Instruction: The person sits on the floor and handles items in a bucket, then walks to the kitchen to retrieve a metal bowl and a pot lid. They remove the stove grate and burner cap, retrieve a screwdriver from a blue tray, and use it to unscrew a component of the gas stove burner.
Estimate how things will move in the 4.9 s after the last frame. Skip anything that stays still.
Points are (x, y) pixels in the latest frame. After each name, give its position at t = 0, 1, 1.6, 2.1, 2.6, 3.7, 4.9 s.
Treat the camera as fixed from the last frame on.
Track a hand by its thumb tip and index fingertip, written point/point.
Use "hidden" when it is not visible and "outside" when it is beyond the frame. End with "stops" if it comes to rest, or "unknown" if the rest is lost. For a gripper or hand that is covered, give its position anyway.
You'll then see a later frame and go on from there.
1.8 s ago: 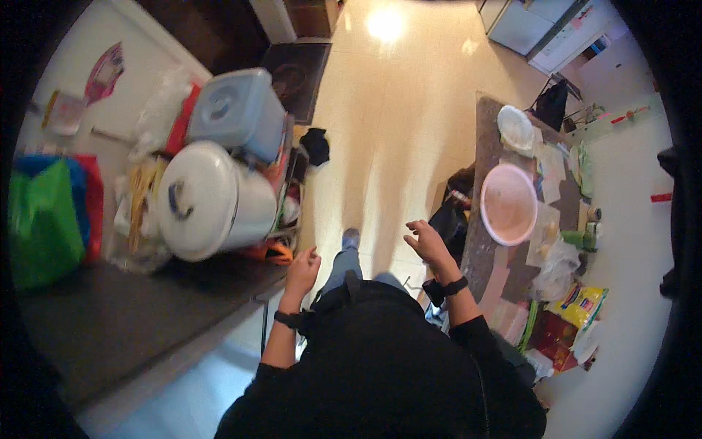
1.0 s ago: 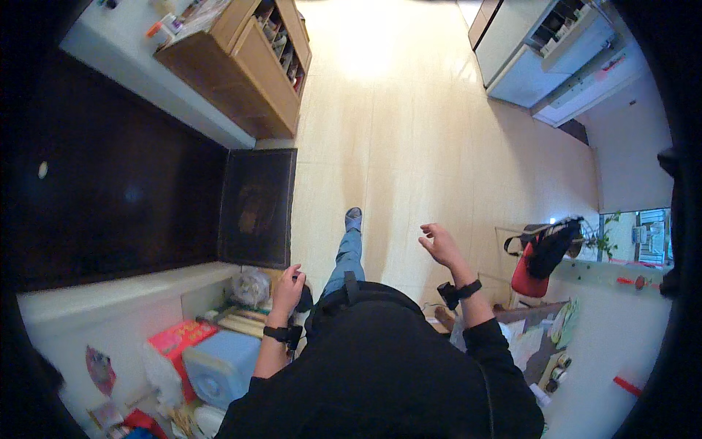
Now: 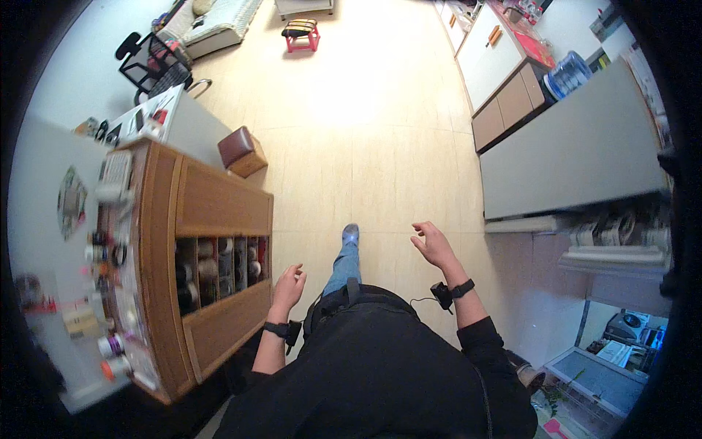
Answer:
left hand: (303, 278)/(299, 270) (345, 3)/(342, 3) outside outside outside outside outside
right hand: (412, 245)/(415, 233) (406, 6)/(407, 5) outside outside outside outside outside

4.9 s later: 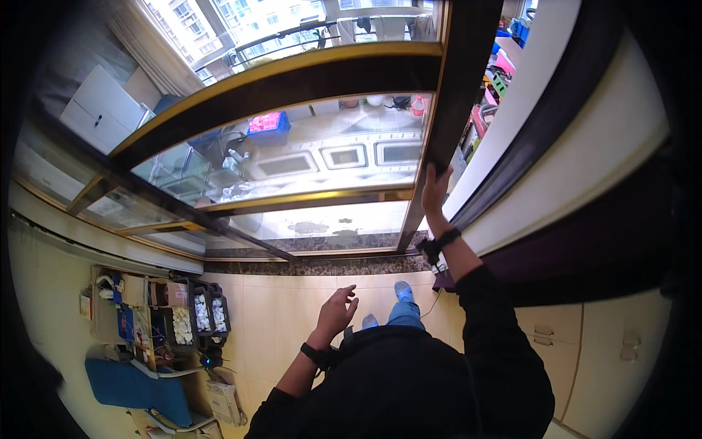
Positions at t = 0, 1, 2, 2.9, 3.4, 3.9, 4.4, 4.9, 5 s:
sliding glass door: (318, 148) (174, 198) hidden (219, 297) stops
left hand: (356, 302)/(354, 289) (352, 220)/(349, 215) (310, 103)/(311, 103) (271, 91)/(270, 94) (329, 55)/(334, 54) (400, 41)/(407, 41) (486, 34)/(491, 37) (525, 49)/(524, 35) (527, 47)/(524, 37)
right hand: (430, 166)/(441, 159) (290, 206)/(270, 194) (316, 96)/(319, 93) (289, 81)/(290, 83) (333, 50)/(340, 50) (408, 60)/(417, 63) (511, 70)/(520, 75) (557, 77)/(568, 83) (558, 74)/(568, 81)

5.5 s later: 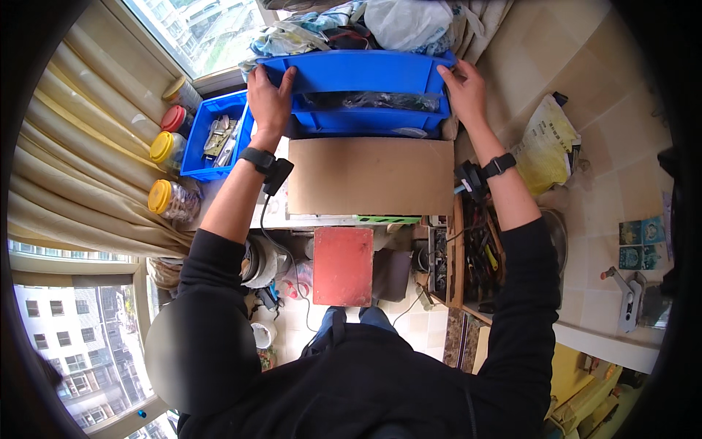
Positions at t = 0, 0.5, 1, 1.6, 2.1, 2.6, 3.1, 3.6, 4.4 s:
large blue crate of rags and bags: (356, 64) (353, 89) (330, 98) stops
blue tray of pink molds: outside outside outside outside outside outside outside outside (352, 427)
blue plastic tray: hidden hidden hidden hidden hidden hidden hidden outside (310, 419)
left hand: (295, 70)/(265, 68) (295, 118)/(270, 92) (298, 296)/(295, 286) (327, 411)/(322, 409) outside outside outside/(324, 438) outside (367, 433)/(372, 433)
right hand: (439, 68)/(447, 62) (438, 110)/(451, 94) (383, 265)/(379, 256) (315, 369)/(307, 367) (335, 434)/(332, 431) outside/(308, 438) (291, 434)/(284, 432) outside (308, 414)/(305, 411)

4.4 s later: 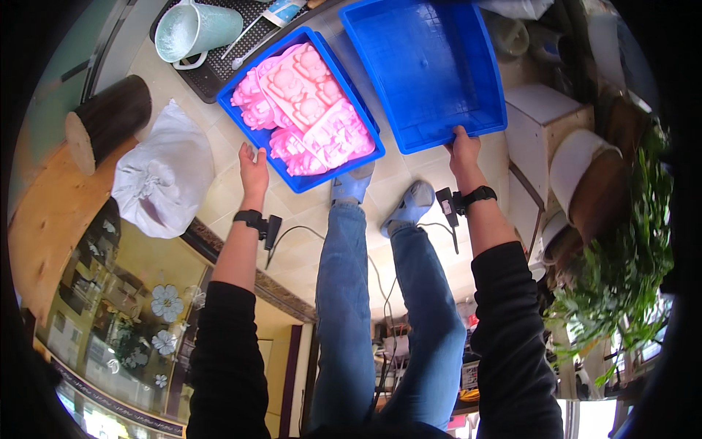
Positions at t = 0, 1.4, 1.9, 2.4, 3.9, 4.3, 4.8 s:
blue plastic tray: (426, 71) (435, 355) (429, 353) (446, 340) (436, 386) stops
long red and black screwdriver: hidden hidden hidden (381, 411) (399, 410) (417, 397) (421, 392)
left hand: (260, 147)/(246, 143) (448, 377)/(447, 371) (440, 372)/(439, 367) (443, 360)/(440, 348) (416, 408)/(411, 403) (420, 400)/(419, 400) (424, 395)/(424, 396)
right hand: (452, 127)/(457, 121) (369, 390)/(366, 386) (384, 384)/(384, 382) (383, 401)/(380, 400) (402, 416)/(397, 410) (393, 407)/(388, 405) (384, 419)/(380, 416)

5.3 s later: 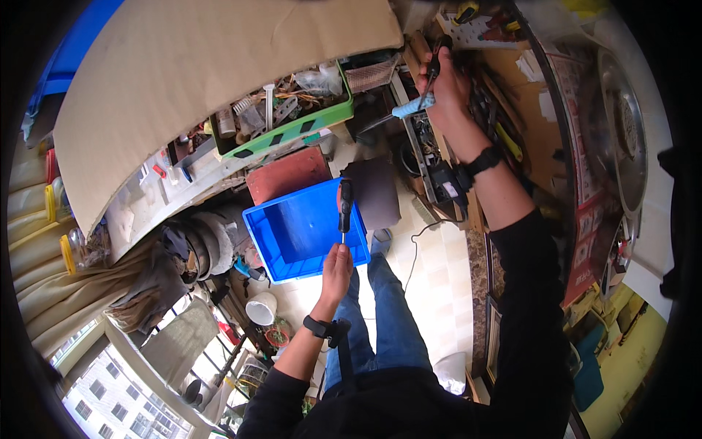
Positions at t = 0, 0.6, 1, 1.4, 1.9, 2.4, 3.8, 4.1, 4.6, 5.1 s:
blue plastic tray: (305, 230) (305, 230) (305, 230) (307, 230) (308, 229) (409, 299) (637, 248) (649, 227) (661, 213) (668, 191)
long red and black screwdriver: (344, 212) (349, 212) (319, 230) (314, 225) stops
short black and red screwdriver: (433, 68) (384, 212) (329, 238) (317, 235) stops
left hand: (342, 246)/(346, 260) (347, 247)/(355, 255) (319, 259)/(317, 261) (301, 248)/(297, 246) (272, 260)/(267, 254) (338, 300)/(338, 285) (631, 217)/(626, 210) (642, 202)/(638, 196) (655, 190)/(652, 185) (661, 171)/(659, 168)
right hand: (444, 47)/(429, 55) (380, 204)/(380, 206) (328, 237)/(337, 230) (354, 235)/(359, 225) (361, 243)/(370, 230) (434, 328)/(444, 318) (621, 277)/(617, 276) (638, 253)/(634, 253) (653, 235)/(650, 236) (664, 209)/(662, 210)

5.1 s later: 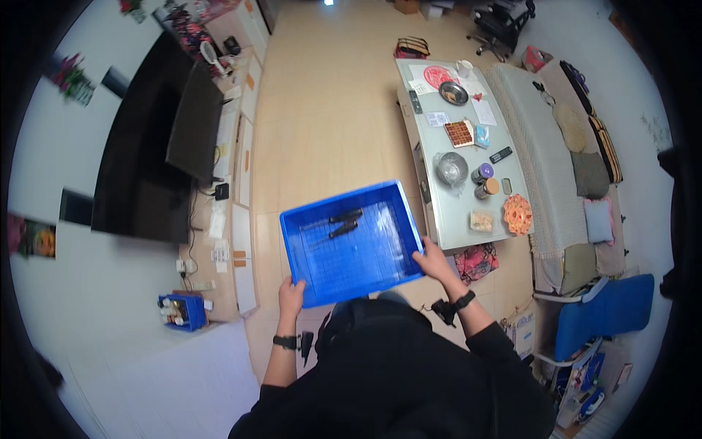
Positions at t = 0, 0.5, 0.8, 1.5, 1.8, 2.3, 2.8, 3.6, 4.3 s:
blue plastic tray: (352, 244) (338, 89) (330, 41) outside outside outside outside outside outside
left hand: (300, 277)/(297, 274) (293, 112)/(291, 117) (295, 56)/(293, 61) outside/(294, 2) outside outside outside outside outside
right hand: (412, 250)/(418, 237) (389, 92)/(394, 90) (371, 38)/(375, 39) outside outside outside outside outside outside

